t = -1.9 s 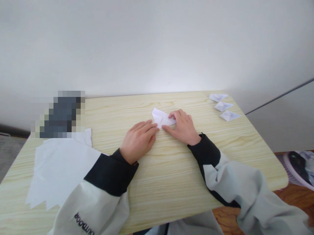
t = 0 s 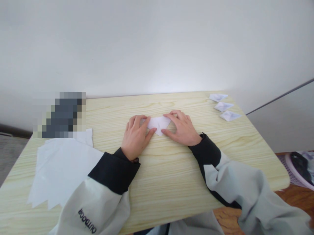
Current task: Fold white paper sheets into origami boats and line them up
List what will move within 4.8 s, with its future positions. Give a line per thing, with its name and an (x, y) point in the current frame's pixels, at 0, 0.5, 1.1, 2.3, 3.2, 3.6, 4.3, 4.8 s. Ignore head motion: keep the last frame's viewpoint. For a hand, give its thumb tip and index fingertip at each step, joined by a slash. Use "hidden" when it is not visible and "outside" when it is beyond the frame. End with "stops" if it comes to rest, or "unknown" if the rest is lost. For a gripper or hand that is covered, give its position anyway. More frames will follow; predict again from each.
left hand: (154, 128)/(152, 118) (155, 130)/(152, 118) (155, 129)/(155, 121) (156, 131)/(157, 128) (151, 130)/(153, 127) (153, 130)/(156, 126) (148, 128)/(151, 125) (148, 127)/(149, 122)
right hand: (163, 130)/(164, 116) (163, 128)/(164, 118) (165, 125)/(162, 121) (166, 131)/(160, 127) (175, 124)/(169, 124) (164, 130)/(160, 126) stops

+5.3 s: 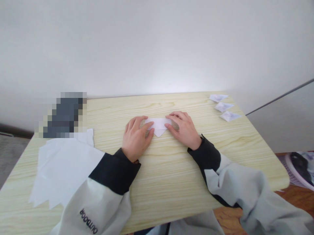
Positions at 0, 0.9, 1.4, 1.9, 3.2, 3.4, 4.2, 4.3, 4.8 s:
left hand: (152, 129)/(153, 123) (153, 129)/(153, 120) (154, 129)/(151, 117) (154, 128)/(152, 116) (154, 123)/(146, 113) (153, 124)/(153, 117) (152, 127)/(153, 125) stops
right hand: (167, 125)/(165, 118) (164, 129)/(163, 126) (164, 131)/(164, 126) (164, 131)/(166, 127) (166, 125)/(164, 124) (168, 124)/(164, 125) (166, 126)/(163, 125) (167, 125)/(164, 125) (169, 122)/(166, 121)

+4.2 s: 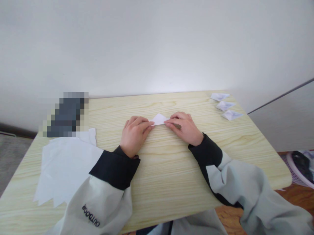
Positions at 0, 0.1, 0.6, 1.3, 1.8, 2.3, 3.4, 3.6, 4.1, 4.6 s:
left hand: (153, 126)/(154, 124) (154, 125)/(153, 126) (153, 124)/(153, 125) (150, 124)/(152, 120) (151, 125)/(155, 121) (150, 125)/(155, 121) (148, 129)/(164, 126) (147, 129)/(162, 126) (147, 126)/(156, 127) (157, 126)/(156, 119)
right hand: (166, 125)/(164, 124) (167, 123)/(165, 123) (170, 121)/(167, 120) (170, 119)/(168, 116) (169, 120)/(166, 116) (169, 120)/(165, 117) (169, 120)/(167, 114) (170, 119)/(167, 114) (171, 119)/(168, 115) (166, 123)/(166, 116)

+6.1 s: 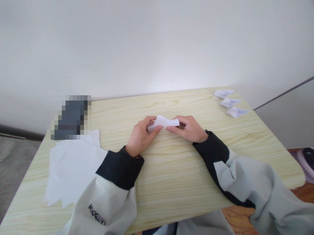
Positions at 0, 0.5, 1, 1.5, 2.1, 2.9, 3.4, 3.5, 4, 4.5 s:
left hand: (162, 126)/(159, 120) (164, 129)/(159, 125) (159, 128)/(155, 127) (160, 128)/(155, 133) (161, 131)/(155, 139) (162, 133)/(154, 138) (159, 130)/(156, 132) (159, 129)/(155, 131) (158, 127)/(155, 122) (157, 123)/(155, 124)
right hand: (167, 129)/(172, 130) (167, 130)/(174, 133) (169, 126)/(173, 131) (170, 126)/(171, 130) (171, 129)/(172, 134) (171, 129)/(175, 134) (172, 126)/(175, 132) stops

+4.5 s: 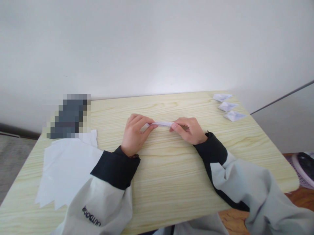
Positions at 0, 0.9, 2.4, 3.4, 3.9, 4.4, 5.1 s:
right hand: (171, 126)/(171, 132) (172, 122)/(170, 121) (169, 125)/(168, 125) (168, 127)/(167, 128) (169, 124)/(167, 124) (170, 122)/(169, 124) (170, 123)/(169, 123)

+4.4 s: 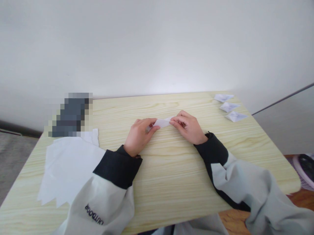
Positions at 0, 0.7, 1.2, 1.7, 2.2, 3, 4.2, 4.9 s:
partly folded white origami paper: (162, 123) (162, 123) (165, 122) (164, 122) (163, 120) (161, 121) (160, 139) (157, 141)
left hand: (158, 126)/(158, 123) (159, 127)/(158, 122) (157, 125)/(157, 121) (157, 125)/(158, 124) (155, 123)/(157, 121) (158, 126)/(155, 125) (164, 130)/(164, 132) (164, 129)/(163, 133)
right hand: (171, 122)/(169, 124) (170, 122)/(170, 122) (171, 124)/(171, 122) (171, 123)/(170, 120) (172, 122)/(174, 120) (171, 123)/(170, 122) (171, 130)/(167, 132) (171, 132)/(164, 133)

